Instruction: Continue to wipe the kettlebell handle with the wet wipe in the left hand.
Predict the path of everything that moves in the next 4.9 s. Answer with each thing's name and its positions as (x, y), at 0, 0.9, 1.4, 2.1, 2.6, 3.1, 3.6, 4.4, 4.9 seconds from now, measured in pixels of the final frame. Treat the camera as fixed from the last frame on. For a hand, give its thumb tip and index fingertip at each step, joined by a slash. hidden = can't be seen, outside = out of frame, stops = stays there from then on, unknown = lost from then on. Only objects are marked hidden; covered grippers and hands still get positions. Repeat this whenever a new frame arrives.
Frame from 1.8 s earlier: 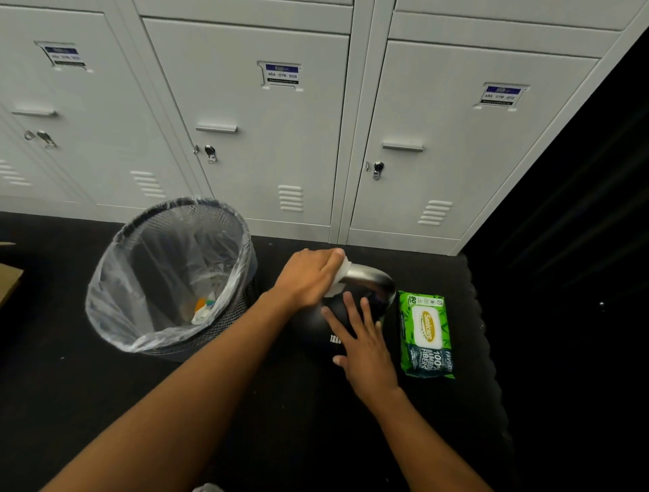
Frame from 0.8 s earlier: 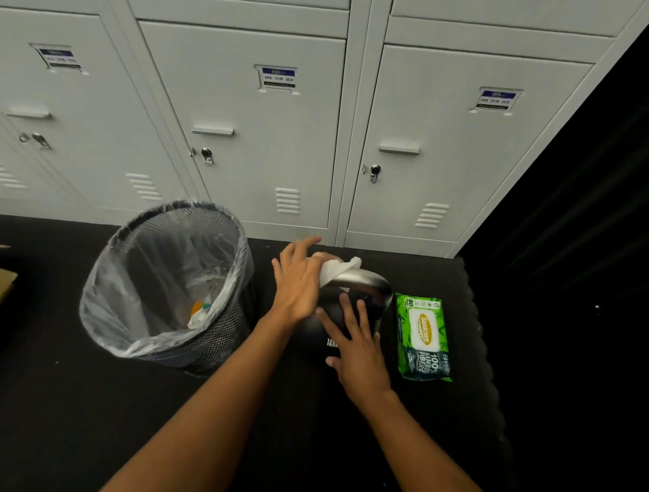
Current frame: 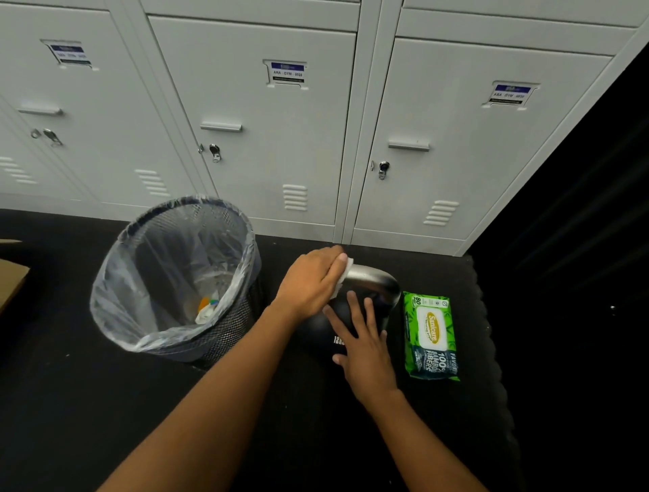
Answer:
white wet wipe: (344, 273) (312, 276) (314, 285) (376, 269) (323, 276) (306, 287) (366, 263) (348, 264) (321, 274)
left hand: (343, 253)/(340, 271) (302, 262)/(323, 270) (311, 259)/(317, 271) (371, 272)/(375, 259) (315, 251)/(330, 270) (294, 283)/(283, 272) (358, 254)/(367, 258) (334, 268)/(341, 265) (316, 255)/(321, 274)

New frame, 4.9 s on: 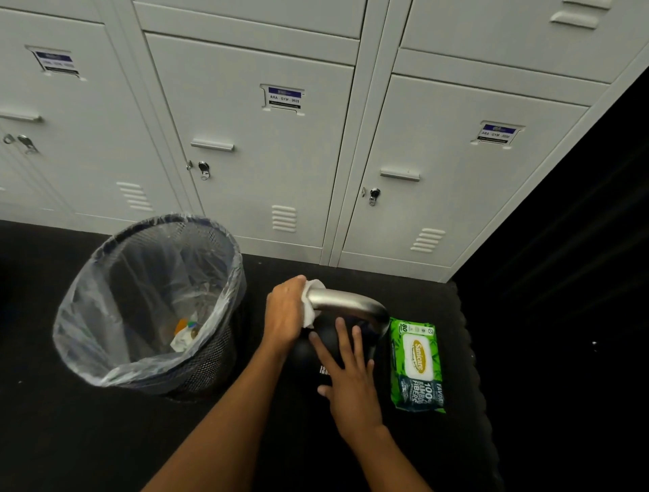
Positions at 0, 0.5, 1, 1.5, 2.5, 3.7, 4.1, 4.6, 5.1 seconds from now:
white wet wipe: (309, 300) (286, 310) (347, 296) (335, 289) (314, 295) (312, 307) (295, 313) (301, 308) (306, 295)
left hand: (305, 280)/(309, 300) (277, 301)/(279, 304) (353, 307)/(360, 286) (320, 283)/(324, 287) (327, 296)/(332, 271) (303, 280)/(311, 302) (279, 296)/(304, 297) (302, 272)/(305, 299) (294, 297)/(308, 284)
right hand: (324, 386)/(313, 330) (324, 385)/(315, 332) (321, 387)/(323, 333) (323, 386)/(312, 331) (324, 383)/(326, 332) (324, 387)/(314, 330) stops

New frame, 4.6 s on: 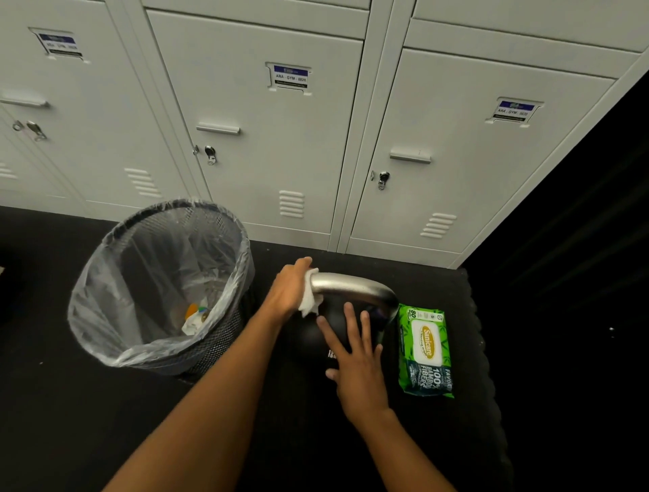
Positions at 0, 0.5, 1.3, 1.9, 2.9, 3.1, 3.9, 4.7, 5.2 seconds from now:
white wet wipe: (309, 293) (314, 279) (324, 279) (337, 296) (371, 299) (342, 291) (334, 291) (309, 284) (302, 295)
left hand: (310, 257)/(313, 284) (302, 282)/(316, 269) (359, 294)/(345, 273) (327, 280)/(340, 264) (369, 292)/(370, 277) (331, 285)/(339, 267) (323, 271)/(337, 276) (301, 269)/(309, 274) (304, 307)/(289, 279)

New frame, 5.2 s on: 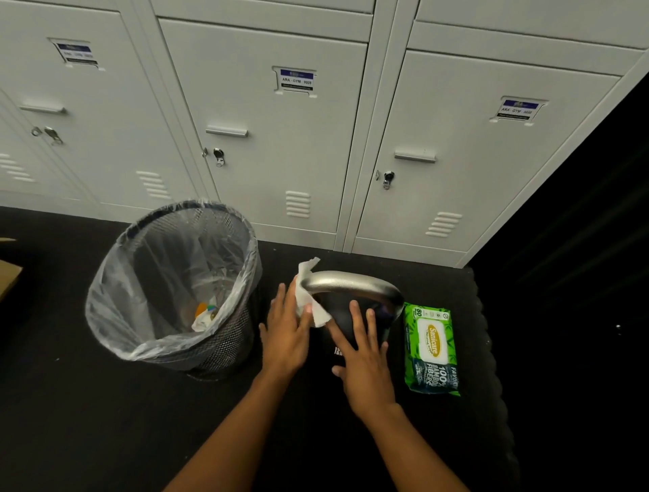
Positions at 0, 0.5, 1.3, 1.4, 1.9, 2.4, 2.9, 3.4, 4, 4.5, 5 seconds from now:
white wet wipe: (308, 293) (307, 288) (335, 273) (330, 275) (357, 288) (326, 278) (335, 277) (336, 269) (315, 275) (327, 290) (322, 295)
left hand: (311, 305)/(296, 277) (315, 302)/(302, 296) (345, 298)/(335, 263) (324, 270)/(333, 252) (352, 262)/(347, 283) (322, 274)/(330, 258) (333, 292)/(340, 265) (347, 275)/(353, 273) (347, 275)/(354, 270) (315, 266)/(327, 280) (311, 266)/(327, 271)

